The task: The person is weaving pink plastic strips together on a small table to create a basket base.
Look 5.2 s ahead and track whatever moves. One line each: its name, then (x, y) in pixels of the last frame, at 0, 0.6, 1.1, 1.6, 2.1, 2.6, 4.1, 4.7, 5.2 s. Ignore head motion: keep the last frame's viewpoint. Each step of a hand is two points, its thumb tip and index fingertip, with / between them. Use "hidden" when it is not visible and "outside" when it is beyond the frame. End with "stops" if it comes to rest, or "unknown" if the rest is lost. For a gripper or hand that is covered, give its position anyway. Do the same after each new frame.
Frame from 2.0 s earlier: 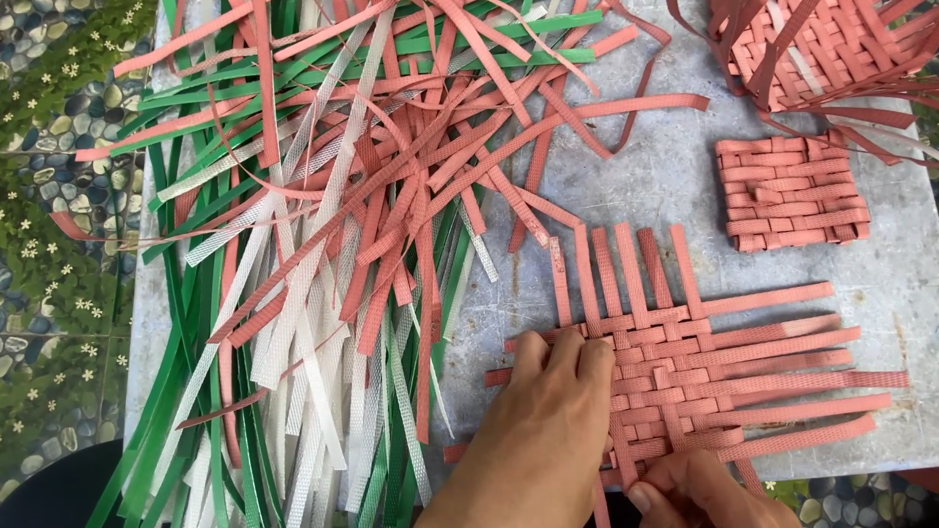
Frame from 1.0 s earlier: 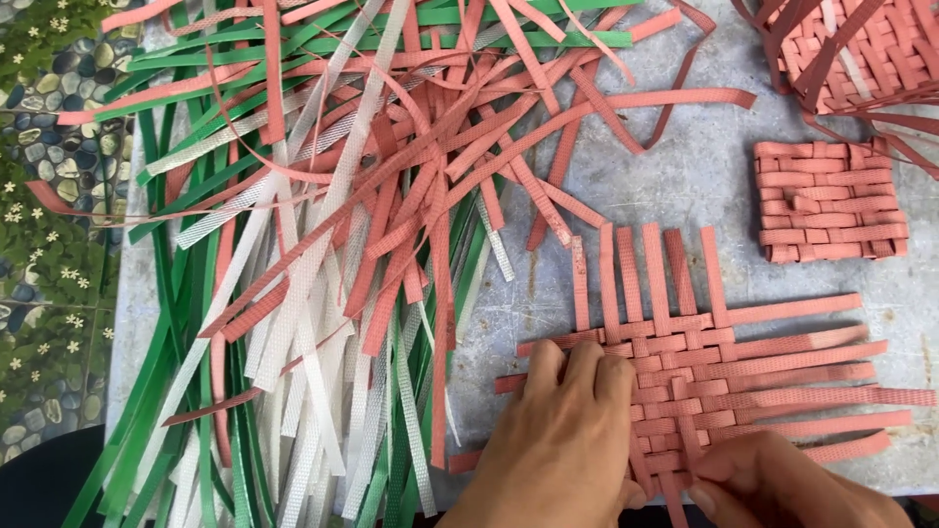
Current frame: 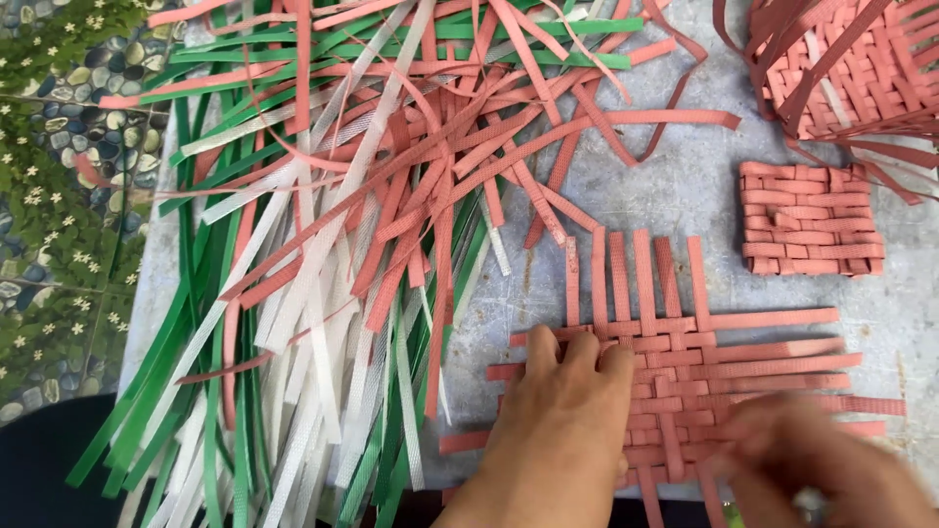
left hand: (598, 440)/(620, 367) (593, 476)/(605, 412) (609, 486)/(605, 411) (606, 479)/(606, 410) (616, 489)/(608, 405) (617, 485)/(616, 405) (603, 448)/(616, 395) (612, 481)/(618, 327) (613, 486)/(612, 346)
right hand: (723, 462)/(729, 451) (689, 481)/(683, 413) (687, 471)/(684, 409) (691, 465)/(683, 410) (684, 471)/(684, 408) (686, 471)/(682, 413) (679, 465)/(670, 410) (678, 473)/(678, 306) (677, 467)/(670, 316)

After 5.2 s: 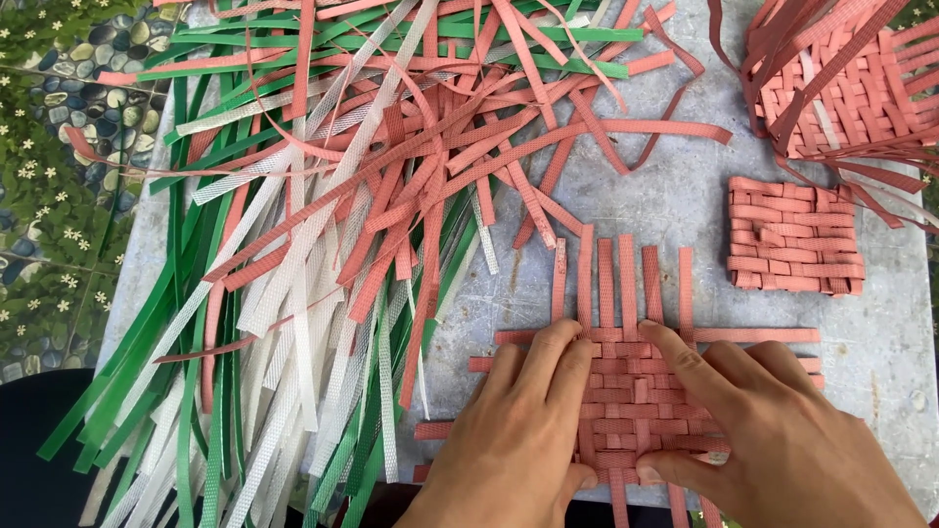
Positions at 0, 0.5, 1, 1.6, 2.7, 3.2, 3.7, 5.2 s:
flat pink woven basket base with loose strip ends: (628, 399) (627, 408) (628, 406) (625, 407) (629, 431) (633, 442) (634, 451) (623, 459)
left hand: (584, 484)/(591, 346) (536, 429)/(582, 360) (542, 420)/(580, 368) (543, 416)/(579, 362) (535, 406)/(576, 388) (576, 412)/(583, 388) (604, 492)/(587, 372) outside/(538, 527)
right hand: (648, 469)/(651, 321) (665, 406)/(658, 338) (644, 396)/(661, 400) (645, 392)/(661, 396) (648, 390)/(650, 390) (648, 398)/(650, 401) (646, 491)/(635, 401) (797, 524)/(804, 494)

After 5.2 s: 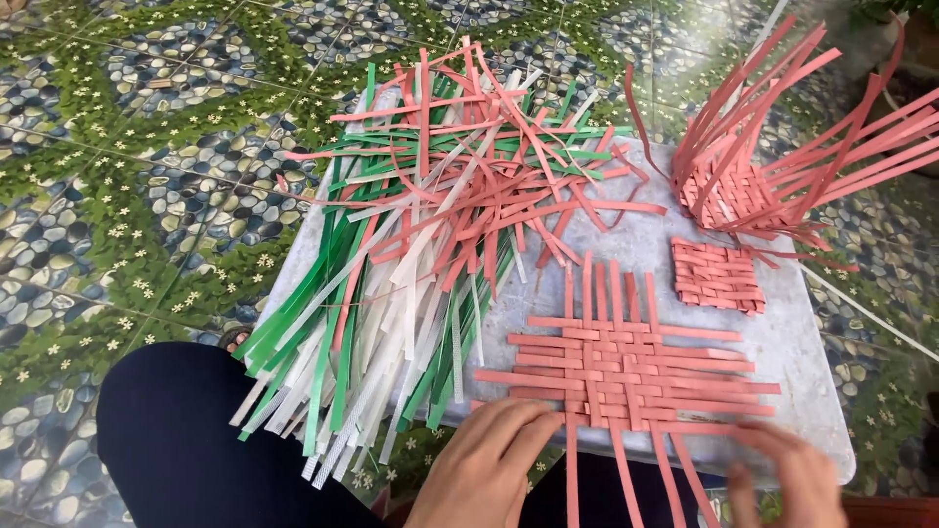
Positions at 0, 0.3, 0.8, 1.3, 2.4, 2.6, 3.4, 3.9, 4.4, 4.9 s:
flat pink woven basket base with loose strip ends: (612, 373) (612, 372) (727, 396) (659, 367) (645, 388) (643, 394) (631, 406) (627, 403) (623, 408) (626, 411)
left hand: (508, 464)/(560, 419) (550, 434)/(570, 419) (669, 426)/(684, 416) (599, 316)/(591, 329) (586, 402)/(591, 369) (591, 414)/(627, 371) (641, 441)/(622, 378) (630, 443)/(611, 385) stops
right hand: (737, 457)/(737, 430) (680, 450)/(671, 417) (828, 414)/(816, 410) (934, 409)/outside (692, 378)/(701, 340) (743, 346)/(757, 327) (685, 345)/(666, 331) (647, 353)/(652, 373) (635, 347)/(652, 361) (636, 346)/(639, 355)

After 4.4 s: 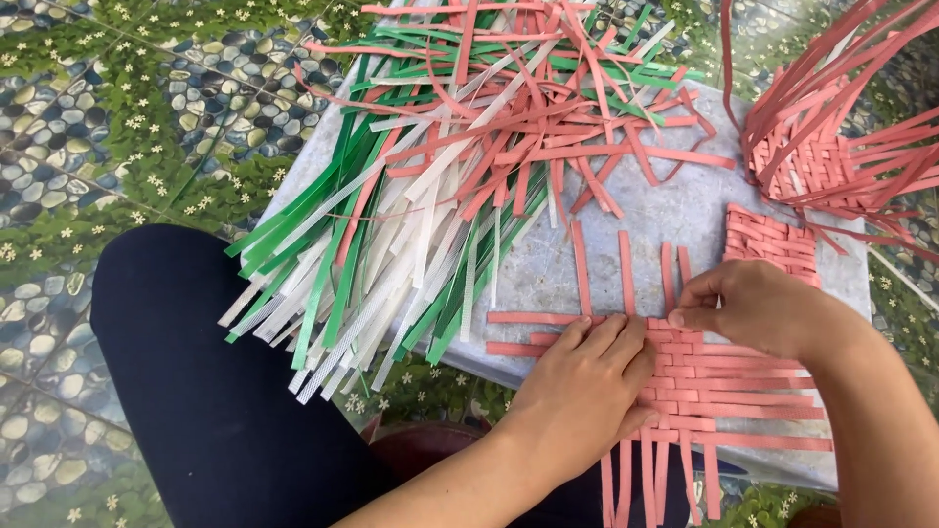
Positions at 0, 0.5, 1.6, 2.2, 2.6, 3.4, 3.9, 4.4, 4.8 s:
left hand: (655, 414)/(647, 346) (659, 415)/(648, 349) (661, 422)/(645, 368) (662, 421)/(651, 365) stops
right hand: (676, 317)/(692, 335) (679, 315)/(680, 325) (713, 327)/(725, 335) (713, 324)/(722, 337) (714, 320)/(720, 334) (700, 314)/(736, 333) (653, 331)/(639, 324) (652, 331)/(638, 336) (643, 325)/(656, 333)

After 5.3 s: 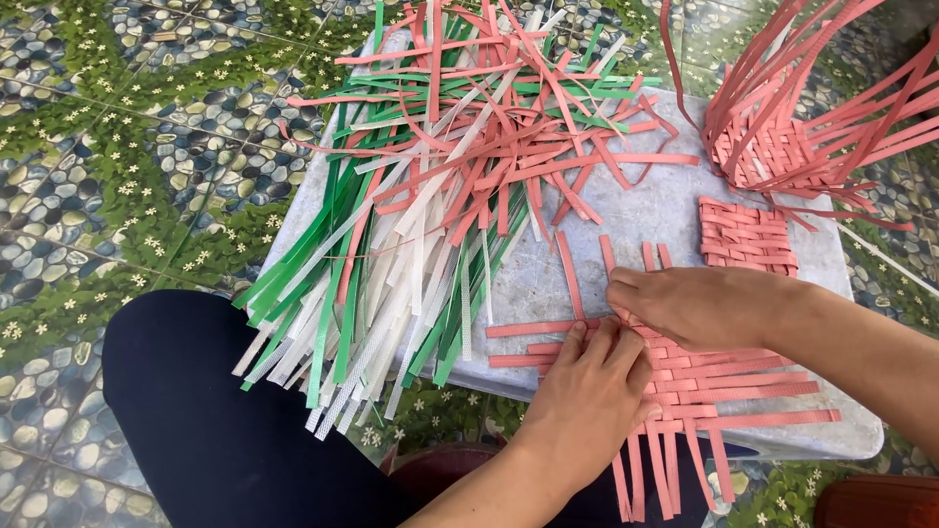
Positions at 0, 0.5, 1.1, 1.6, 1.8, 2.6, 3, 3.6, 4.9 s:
right hand: (661, 314)/(638, 319) (672, 280)/(681, 287) (704, 316)/(700, 318) (692, 309)/(696, 323) (693, 308)/(695, 321) (689, 308)/(699, 323) (682, 309)/(682, 318) (694, 302)/(699, 317) (784, 284)/(775, 289)

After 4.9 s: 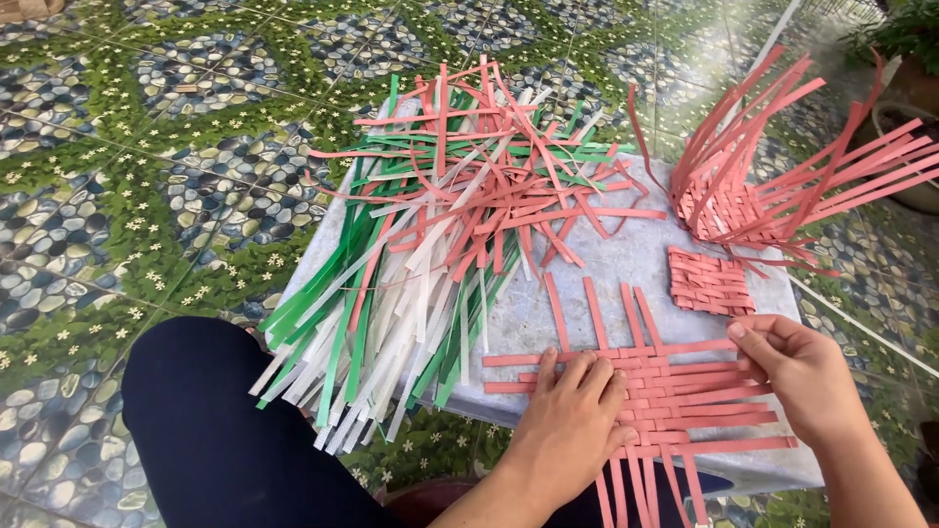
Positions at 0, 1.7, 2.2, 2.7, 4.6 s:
flat pink woven basket base with loose strip ends: (631, 400) (627, 399) (806, 326) (658, 376) (776, 376)
left hand: (636, 434)/(621, 386) (568, 521)/(622, 426) (738, 329)/(740, 319) (617, 338)/(589, 341) (719, 425)/(733, 391)
right hand: (737, 330)/(731, 335) (827, 474)/(829, 453) unknown

